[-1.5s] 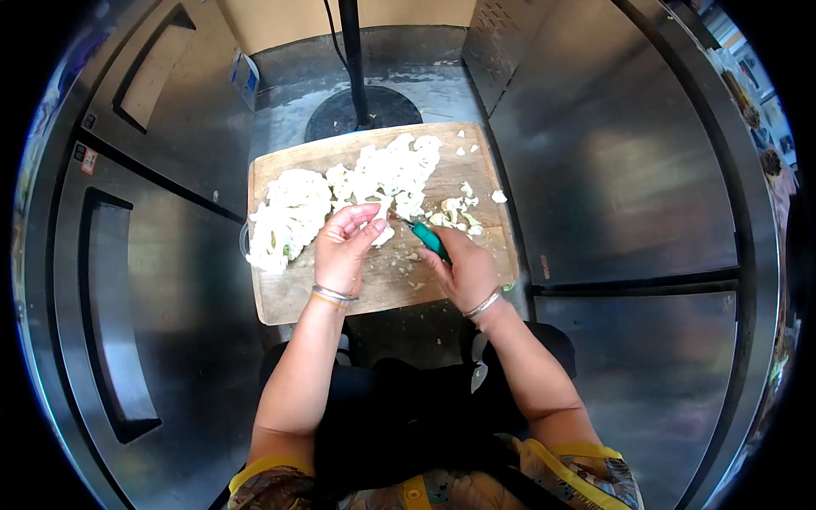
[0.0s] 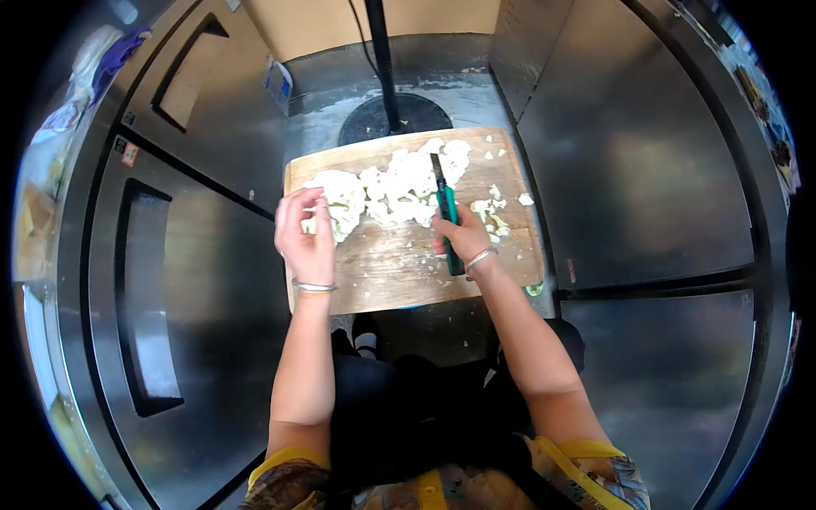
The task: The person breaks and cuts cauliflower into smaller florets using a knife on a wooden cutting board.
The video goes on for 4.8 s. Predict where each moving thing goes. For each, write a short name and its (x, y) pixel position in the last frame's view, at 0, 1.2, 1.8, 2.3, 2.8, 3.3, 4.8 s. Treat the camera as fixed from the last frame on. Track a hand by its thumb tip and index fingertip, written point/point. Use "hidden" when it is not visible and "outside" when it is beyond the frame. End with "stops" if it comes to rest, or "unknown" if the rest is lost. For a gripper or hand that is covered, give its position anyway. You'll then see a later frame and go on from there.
green utility knife: (446, 208) (340, 251) (343, 254) (434, 221) (475, 208) (487, 215) (414, 288)
large cauliflower head: (331, 204) (315, 210) (323, 207) stops
round cauliflower floret: hidden hidden hidden (350, 214) (436, 221) (436, 234) (392, 266)
left hand: (328, 200)/(323, 193) (312, 255)/(303, 250) (311, 250)/(302, 246) (334, 216)/(350, 198) (419, 223)/(432, 197) (420, 226)/(424, 206) (389, 271)/(377, 267)
right hand: (433, 219)/(436, 217) (348, 268)/(352, 249) (350, 269)/(361, 257) (424, 234)/(425, 229) (451, 223)/(459, 205) (468, 227)/(473, 215) (419, 305)/(431, 292)

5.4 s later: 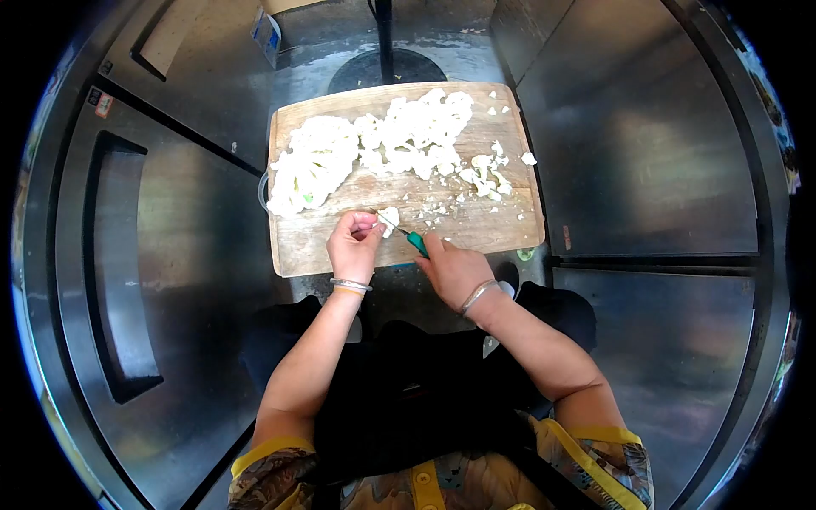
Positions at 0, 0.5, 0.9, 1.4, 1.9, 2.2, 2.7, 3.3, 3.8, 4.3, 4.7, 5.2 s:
green utility knife: (414, 240) (428, 214) (440, 199) (458, 235) (404, 242) (388, 224) (450, 159) (453, 155) (512, 129) (505, 130) (487, 134) (356, 184)
round cauliflower floret: (389, 219) (383, 211) (399, 214) (411, 230) (351, 247) (358, 229) (416, 174) (423, 171) (484, 126) (471, 131) stops
left hand: (382, 225)/(374, 221) (374, 216)/(373, 204) (391, 229)/(405, 213) (410, 253)/(403, 236) (346, 280)/(333, 249) (336, 244)/(333, 228) (391, 175)/(395, 173) (403, 172)/(409, 167) (394, 177)/(398, 168) (340, 168)/(344, 157) (267, 166)/(270, 160) (299, 186)/(276, 156)
right hand: (421, 261)/(433, 249) (424, 240)/(433, 231) (420, 231)/(425, 199) (437, 254)/(428, 218) (384, 276)/(379, 242) (361, 248)/(363, 211) (420, 184)/(432, 167) (434, 163)/(439, 167) (485, 129)/(500, 132) (483, 134)/(492, 134) (474, 132)/(473, 143) (355, 205)/(368, 189)

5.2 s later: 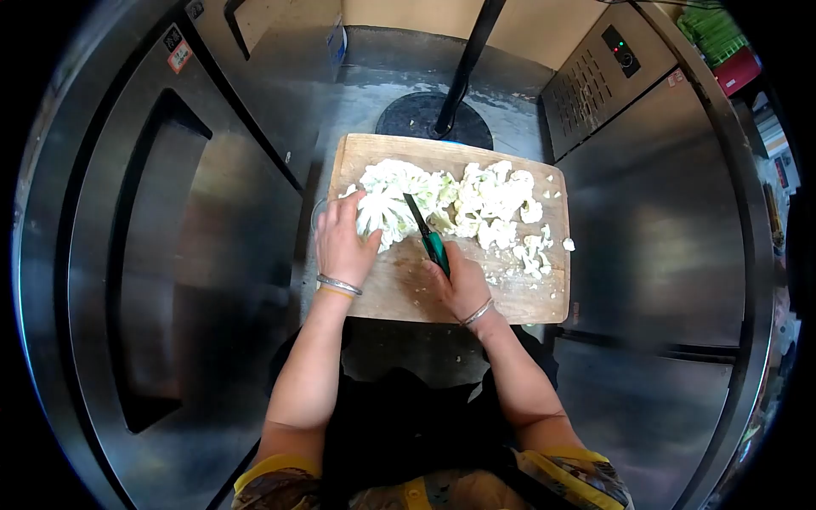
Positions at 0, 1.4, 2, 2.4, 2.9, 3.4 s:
green utility knife: (431, 242) (425, 248) (429, 253) (429, 259) (386, 284) (381, 277)
large cauliflower head: (389, 200) (386, 217) (377, 227) (378, 235) (382, 231) (383, 229)
left hand: (374, 230)/(362, 193) (378, 226)/(362, 198) (346, 225)/(356, 211) (358, 254)/(352, 237) (356, 256)/(349, 239) (351, 249)/(347, 238)
right hand: (427, 263)/(440, 250) (423, 272)/(431, 254) (427, 275)/(440, 269) (422, 282)/(434, 269) (385, 305)/(404, 295) (379, 298)/(401, 292)

